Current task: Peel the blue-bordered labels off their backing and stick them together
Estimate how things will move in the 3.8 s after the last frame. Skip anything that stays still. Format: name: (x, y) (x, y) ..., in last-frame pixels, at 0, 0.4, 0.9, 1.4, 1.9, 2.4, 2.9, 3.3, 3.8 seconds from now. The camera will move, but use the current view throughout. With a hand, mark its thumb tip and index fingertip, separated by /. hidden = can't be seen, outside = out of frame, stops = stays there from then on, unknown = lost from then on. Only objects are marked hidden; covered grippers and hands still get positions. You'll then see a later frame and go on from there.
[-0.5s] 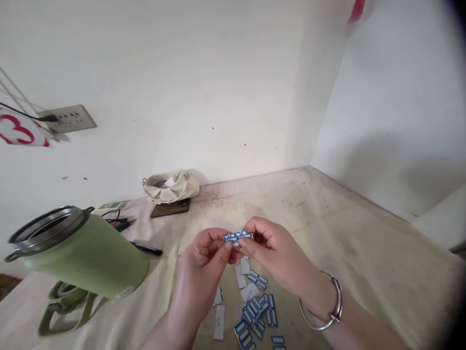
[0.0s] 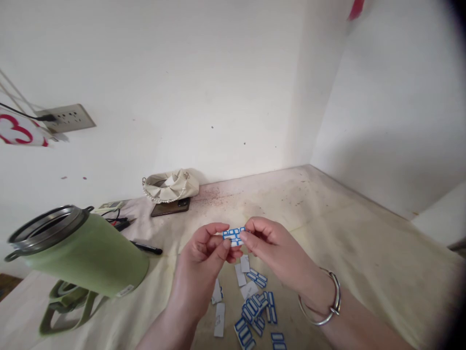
stack of blue-bordered labels: (234, 236) (234, 234) (237, 238) (237, 236) (235, 236) (220, 229) (221, 230) (218, 226) (231, 244)
white-backed label strip: (245, 263) (245, 263) (245, 263) (245, 263) (245, 263) (245, 263) (244, 263) (239, 229) (228, 262)
left hand: (230, 239)/(226, 228) (227, 239)/(224, 232) (229, 238)/(227, 234) (231, 241)/(227, 235) (230, 242)/(228, 244) (210, 232)/(208, 232) (212, 231)/(211, 232) (211, 229)/(210, 232) (234, 245)/(230, 252)
right hand: (240, 233)/(252, 246) (250, 219)/(246, 242) (237, 253)/(230, 230) (240, 237)/(247, 246) (239, 235)/(249, 247) (246, 258)/(244, 251) (250, 263)/(245, 261) (250, 227)/(248, 232) (249, 244)/(236, 256)

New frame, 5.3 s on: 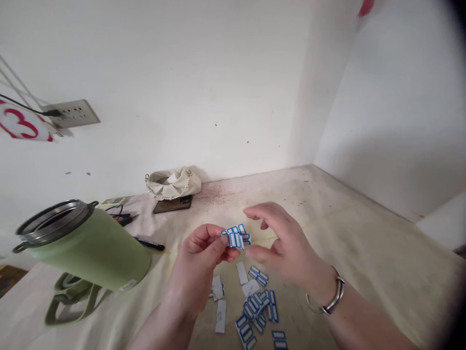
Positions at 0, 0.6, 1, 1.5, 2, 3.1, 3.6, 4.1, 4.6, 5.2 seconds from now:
white-backed label strip: hidden hidden hidden hidden hidden hidden hidden (234, 252) (229, 275) (229, 275)
left hand: (229, 235)/(228, 239) (232, 238)/(229, 239) (239, 242)/(236, 241) (234, 237)/(237, 238) (233, 235)/(234, 231) (232, 234)/(228, 245) (235, 237)/(232, 245) (233, 237)/(231, 245) (233, 234)/(234, 238) (232, 235)/(234, 238)
right hand: (245, 246)/(242, 216) (240, 255)/(238, 225) (246, 233)/(252, 245) (246, 233)/(247, 244) (242, 238)/(237, 241) (246, 235)/(251, 242) (242, 235)/(242, 241) (244, 238)/(246, 243) (239, 251)/(230, 228) (239, 241)/(242, 248)

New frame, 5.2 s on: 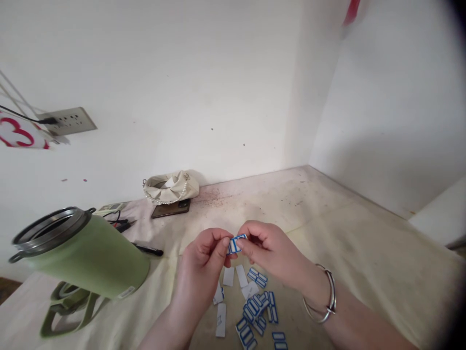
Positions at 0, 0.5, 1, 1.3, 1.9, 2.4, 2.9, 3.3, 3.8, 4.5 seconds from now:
stack of blue-bordered labels: (236, 244) (234, 239) (232, 238) (233, 239) (219, 228) (217, 227) (229, 244) (229, 249) (237, 252) (238, 251)
white-backed label strip: (242, 275) (242, 275) (242, 275) (242, 275) (240, 270) (239, 267) (233, 253) (234, 255) (240, 255) (240, 255)
left hand: (229, 237)/(231, 241) (225, 238)/(224, 237) (225, 237)/(222, 236) (227, 238)/(224, 240) (210, 230)/(207, 232) (209, 231)/(206, 232) (232, 248)/(228, 249) (233, 251)/(229, 255) (238, 250)/(232, 256) (231, 243)/(234, 255)
right hand: (236, 243)/(239, 250) (241, 227)/(243, 250) (237, 231)/(240, 247) (236, 235)/(240, 247) (236, 273)/(232, 263) (241, 259)/(240, 263) (249, 247)/(237, 253) (252, 249)/(238, 260) (259, 248)/(244, 259) (254, 246)/(244, 261)

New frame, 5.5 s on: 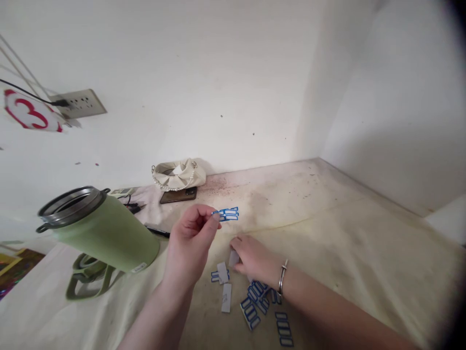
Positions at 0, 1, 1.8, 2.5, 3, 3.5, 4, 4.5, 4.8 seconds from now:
stack of blue-bordered labels: (226, 214) (239, 224) (242, 224) (243, 219) (232, 214) (229, 213) (226, 208) (248, 221) (252, 220)
white-backed label strip: (233, 259) (255, 225) (239, 226) (240, 222) (240, 250) (236, 252) (243, 239) (250, 224) (254, 222)
left hand: (218, 216)/(217, 216) (232, 222)/(229, 227) (238, 226)/(238, 228) (236, 224)/(235, 227) (224, 219)/(223, 221) (221, 217)/(219, 219) (218, 214)/(218, 214) (243, 230)/(243, 229) (244, 229)/(245, 228)
right hand: (235, 267)/(232, 253) (270, 224)/(258, 227) (256, 228)/(239, 230) (263, 222)/(243, 218) (255, 214)/(248, 215) (238, 256)/(234, 246) (238, 242)/(243, 249) (244, 228)/(246, 238) (246, 226)/(249, 237)

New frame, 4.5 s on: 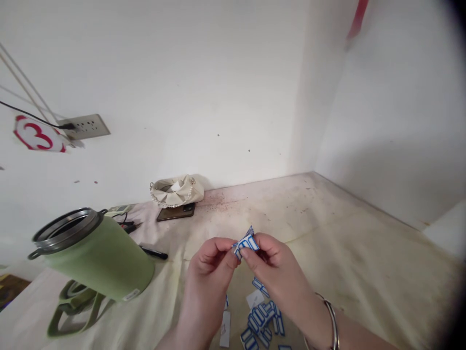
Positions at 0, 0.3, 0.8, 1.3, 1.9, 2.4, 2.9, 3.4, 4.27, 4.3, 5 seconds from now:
stack of blue-bordered labels: (245, 242) (248, 240) (246, 242) (245, 249) (247, 247) (247, 253) (247, 251) (226, 238) (222, 235) (222, 235) (240, 248)
white-backed label strip: (222, 300) (222, 300) (222, 300) (222, 300) (222, 300) (222, 300) (222, 300) (222, 300) (226, 279) (227, 272) (246, 252)
left hand: (240, 251)/(240, 250) (241, 250)/(242, 249) (237, 248)/(237, 253) (238, 247)/(237, 254) (242, 253)/(240, 254) (245, 264)/(247, 246) (244, 255)/(239, 260) (221, 240)/(217, 244) (218, 237)/(214, 240) (217, 237)/(213, 241) (244, 253)/(237, 259)
right hand: (240, 249)/(243, 260) (243, 247)/(246, 259) (243, 248)/(248, 232) (243, 266)/(238, 237) (245, 248)/(249, 257) (246, 247)/(252, 261) (245, 256)/(249, 262) (242, 263)/(242, 262) (230, 271)/(226, 274) (233, 264)/(230, 267) (253, 263)/(258, 267)

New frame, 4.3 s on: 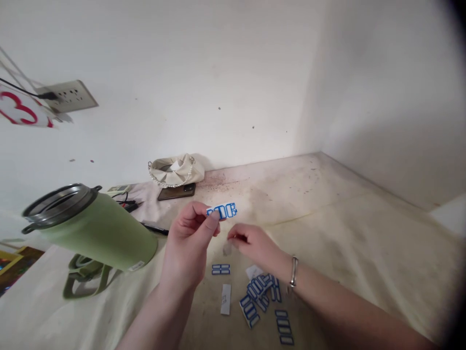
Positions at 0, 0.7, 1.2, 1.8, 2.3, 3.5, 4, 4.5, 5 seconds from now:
stack of blue-bordered labels: (222, 212) (241, 225) (242, 227) (248, 233) (249, 230) (249, 228) (248, 224) (231, 213) (234, 214)
white-backed label strip: (227, 248) (251, 228) (255, 245) (255, 235) (254, 231) (253, 227) hidden hidden hidden
left hand: (217, 214)/(213, 218) (246, 230)/(238, 236) (250, 234)/(240, 237) (250, 239)/(245, 241) (247, 226)/(250, 235) (247, 226)/(243, 220) (245, 224)/(242, 221) (227, 215)/(224, 210) (229, 216)/(226, 211)
right hand: (233, 240)/(230, 243) (255, 240)/(260, 244) (260, 243)/(249, 238) (264, 233)/(247, 234) (262, 234)/(245, 231) (251, 221)/(250, 225) (253, 231)/(242, 221) (261, 255)/(250, 245) (261, 256)/(256, 256)

